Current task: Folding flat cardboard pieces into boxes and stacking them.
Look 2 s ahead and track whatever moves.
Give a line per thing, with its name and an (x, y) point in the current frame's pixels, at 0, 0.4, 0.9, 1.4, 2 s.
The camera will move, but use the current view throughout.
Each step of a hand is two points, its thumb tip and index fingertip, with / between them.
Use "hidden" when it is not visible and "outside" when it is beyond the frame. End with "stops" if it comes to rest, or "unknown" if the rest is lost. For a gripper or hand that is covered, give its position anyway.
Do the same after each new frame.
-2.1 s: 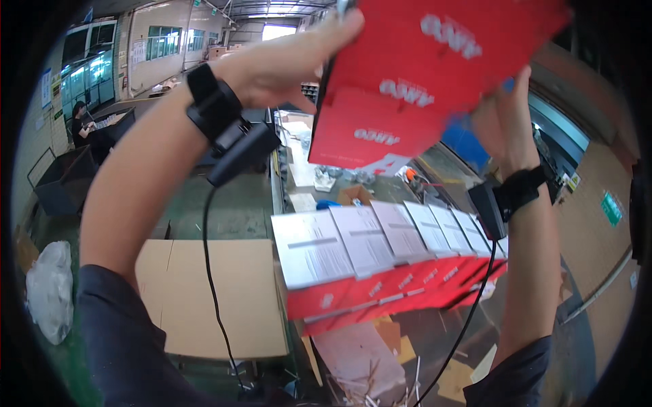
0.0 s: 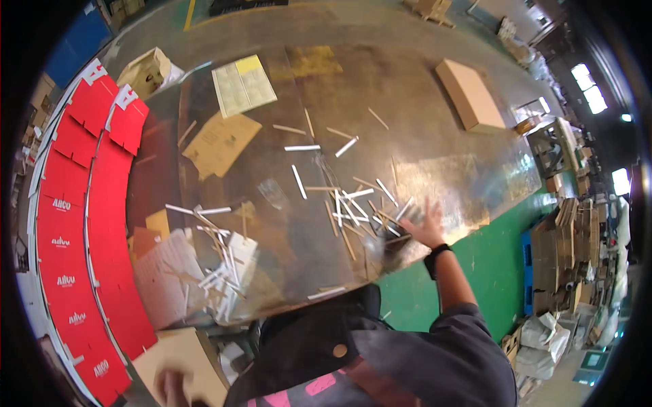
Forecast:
bunch of white and brown cardboard strips: (365, 216) (245, 214) (218, 227) stops
white cardboard strip: (302, 148) (302, 148) (302, 148) (261, 153) (193, 164)
white cardboard strip: (346, 147) (346, 147) (346, 147) (267, 146) (194, 165)
left hand: (173, 379)/(172, 367) (351, 300)/(359, 277) (261, 221)/(247, 198) (289, 247)/(278, 222) (260, 294)/(211, 277)
right hand: (404, 221)/(429, 202) (316, 219)/(320, 195) (290, 215)/(295, 190) (270, 179)/(281, 155) (256, 170)/(267, 146)

